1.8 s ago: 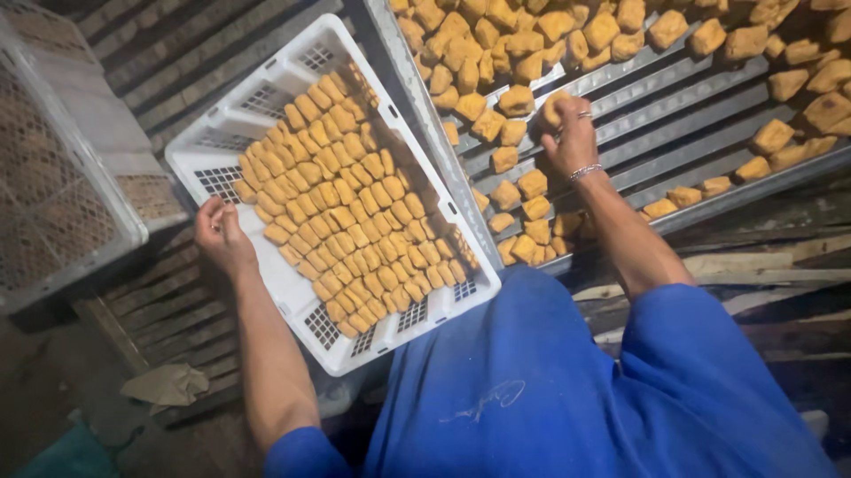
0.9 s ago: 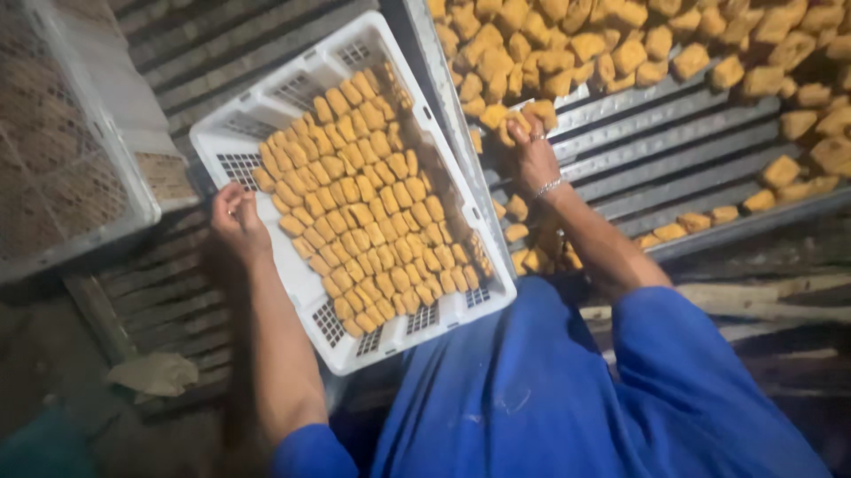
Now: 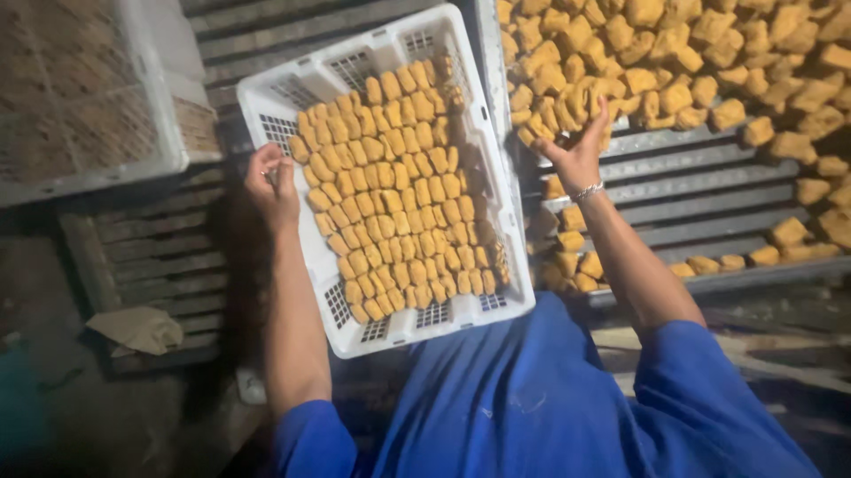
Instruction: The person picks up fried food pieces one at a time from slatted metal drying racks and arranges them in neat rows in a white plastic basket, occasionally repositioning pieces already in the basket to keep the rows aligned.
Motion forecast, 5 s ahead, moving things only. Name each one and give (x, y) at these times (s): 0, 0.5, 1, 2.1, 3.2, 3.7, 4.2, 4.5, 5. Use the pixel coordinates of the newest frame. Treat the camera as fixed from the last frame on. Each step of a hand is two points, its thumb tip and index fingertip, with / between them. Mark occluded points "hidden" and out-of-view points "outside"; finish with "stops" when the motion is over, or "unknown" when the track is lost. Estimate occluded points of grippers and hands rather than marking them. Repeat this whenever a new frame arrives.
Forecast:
bunch of fried tofu pieces: (564, 114) (345, 53) (320, 108) (308, 103) (307, 95) stops
bunch of fried tofu pieces: hidden hidden hidden hidden hidden (692, 204) (678, 206) (629, 218) (612, 203)
left hand: (282, 153)/(272, 141) (362, 144)/(341, 117) (329, 139)/(314, 114) (343, 114)/(300, 95) (263, 182)/(215, 155) (262, 179)/(215, 153) (259, 181)/(217, 155) (262, 179)/(218, 156) (266, 180)/(225, 156)
right hand: (530, 137)/(595, 82) (366, 102)/(331, 43) (323, 126)/(295, 104) (504, 50)/(502, 28) (503, 232)/(502, 176) (665, 202)/(671, 189) (666, 205)/(692, 204) (614, 226)/(633, 218) (588, 219)/(615, 204)

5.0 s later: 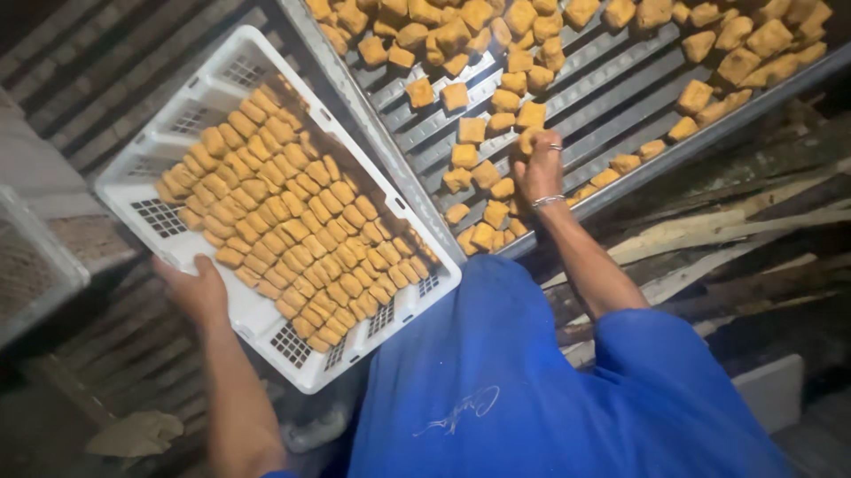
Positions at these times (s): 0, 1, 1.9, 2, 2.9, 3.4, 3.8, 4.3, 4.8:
bunch of fried tofu pieces: (531, 138) (505, 93) (476, 78) (474, 71) (402, 256) (388, 265) (392, 271) (404, 277) (404, 277)
left hand: (199, 257)/(151, 252) (207, 257)/(166, 251) (220, 255)/(179, 254) (220, 251)/(178, 248) (376, 262)/(373, 262) (377, 288)/(363, 271) (372, 289)/(356, 284) stops
right hand: (518, 162)/(533, 139) (477, 127)/(511, 94) (460, 107)/(476, 61) (456, 102)/(471, 55) (418, 270)/(398, 265) (388, 257)/(381, 259) (406, 267)/(392, 250) (527, 172)/(531, 157) (535, 172)/(548, 157)

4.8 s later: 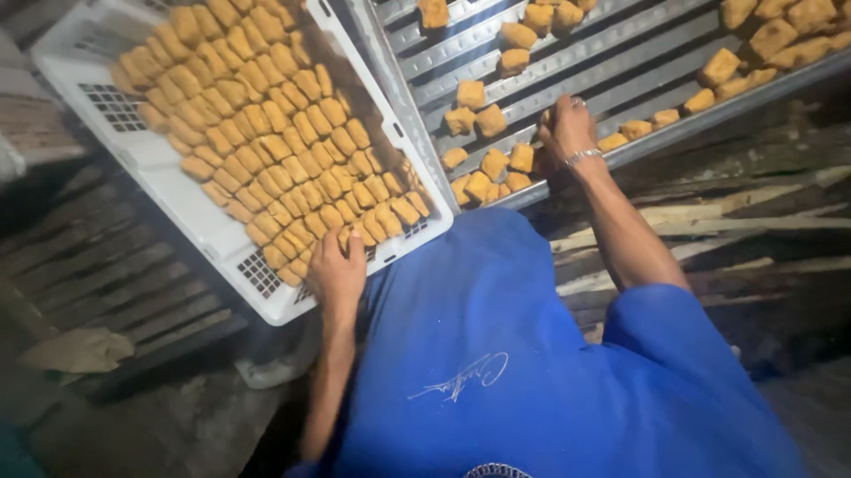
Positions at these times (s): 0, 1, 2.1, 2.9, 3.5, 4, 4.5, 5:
bunch of fried tofu pieces: (548, 131) (494, 128) (504, 110) (523, 54) (477, 48) (462, 60) (271, 243) (298, 257)
left hand: (354, 232)/(339, 228) (356, 229)/(343, 227) (358, 231)/(344, 226) (361, 236)/(347, 230) (365, 228)/(350, 222) (354, 233)/(345, 225) (269, 222)/(265, 218) (306, 245)/(304, 234)
right hand: (540, 131)/(555, 116) (490, 152)/(503, 122) (493, 136)/(516, 98) (499, 73)/(544, 41) (460, 97)/(485, 38) (454, 99)/(494, 10) (341, 253)/(296, 250) (328, 247)/(335, 239)

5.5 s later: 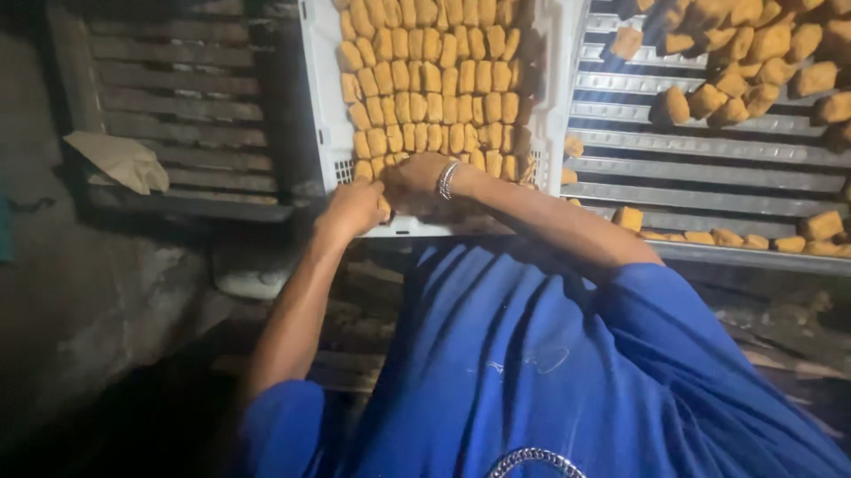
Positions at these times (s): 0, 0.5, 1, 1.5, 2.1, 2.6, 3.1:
bunch of fried tofu pieces: (396, 199) (413, 196) (411, 193) (413, 203) stops
left hand: (387, 214)/(378, 201) (397, 213)/(385, 197) (376, 185)/(363, 159) (334, 168)/(317, 140) (285, 130)/(259, 110) (273, 126)/(259, 125) (280, 133)/(265, 124)
right hand: (398, 204)/(392, 192) (408, 212)/(407, 207) (503, 107)/(510, 88) (682, 26)/outside (832, 113)/outside (793, 155)/(803, 158) outside

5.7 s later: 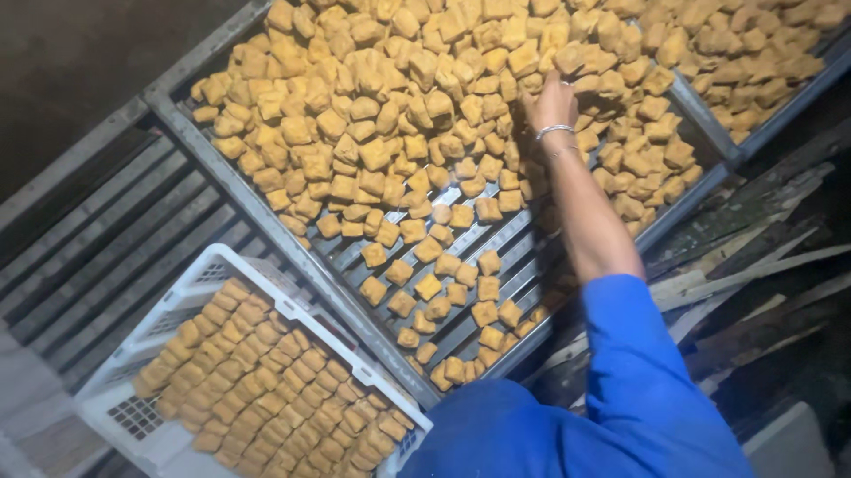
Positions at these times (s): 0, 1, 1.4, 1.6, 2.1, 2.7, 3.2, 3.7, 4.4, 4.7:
bunch of fried tofu pieces: hidden hidden (538, 256) (534, 258) (548, 214) (499, 244) (477, 251) (453, 237) (352, 398) (360, 387)
left hand: (188, 456)/(189, 452) (198, 454)/(201, 446) outside outside outside outside outside/(216, 470) (225, 476)/(222, 469) (317, 426)/(307, 409) (349, 408)/(335, 391)
right hand: (528, 85)/(547, 75) (662, 193)/(671, 171) (525, 250)/(542, 237) (523, 260)/(538, 249) (540, 227)/(550, 210) (487, 259)/(504, 240) (477, 272)/(479, 247) (451, 252)/(451, 225) (372, 390)/(349, 389) (385, 378)/(378, 369)

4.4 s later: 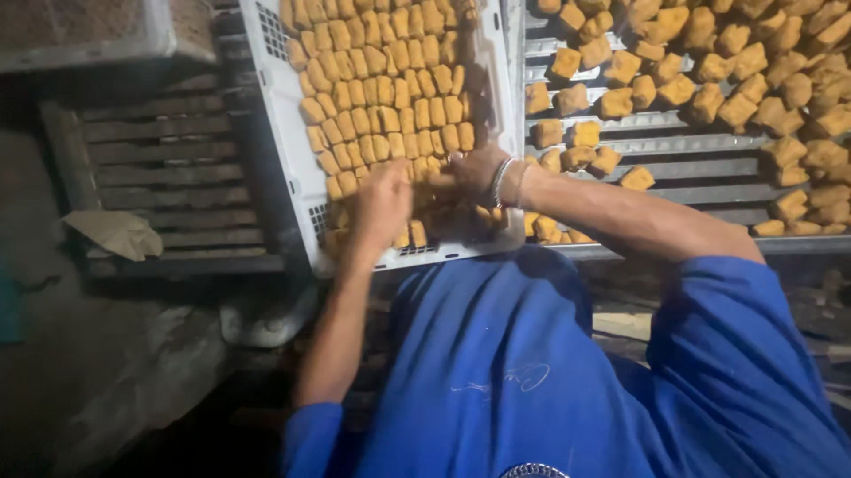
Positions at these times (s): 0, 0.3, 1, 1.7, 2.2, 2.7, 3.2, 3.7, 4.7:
bunch of fried tofu pieces: (439, 183) (444, 185) (456, 196) stops
bunch of fried tofu pieces: hidden hidden hidden (596, 206) (626, 185) (609, 159) (591, 180) (596, 129) (614, 120)
left hand: (398, 181)/(397, 162) (424, 193)/(419, 173) (422, 205)/(407, 187) (405, 226)/(391, 202) (402, 226)/(396, 207) (402, 227)/(397, 210) (403, 231)/(399, 213) (408, 231)/(404, 216) (448, 207)/(444, 195)
right hand: (457, 193)/(437, 178) (465, 196)/(460, 187) (535, 130)/(526, 110) (596, 210)/(619, 209) (609, 202)/(633, 179) (588, 185)/(607, 153) (570, 191)/(606, 170) (562, 155)/(603, 125) (581, 143)/(663, 109)

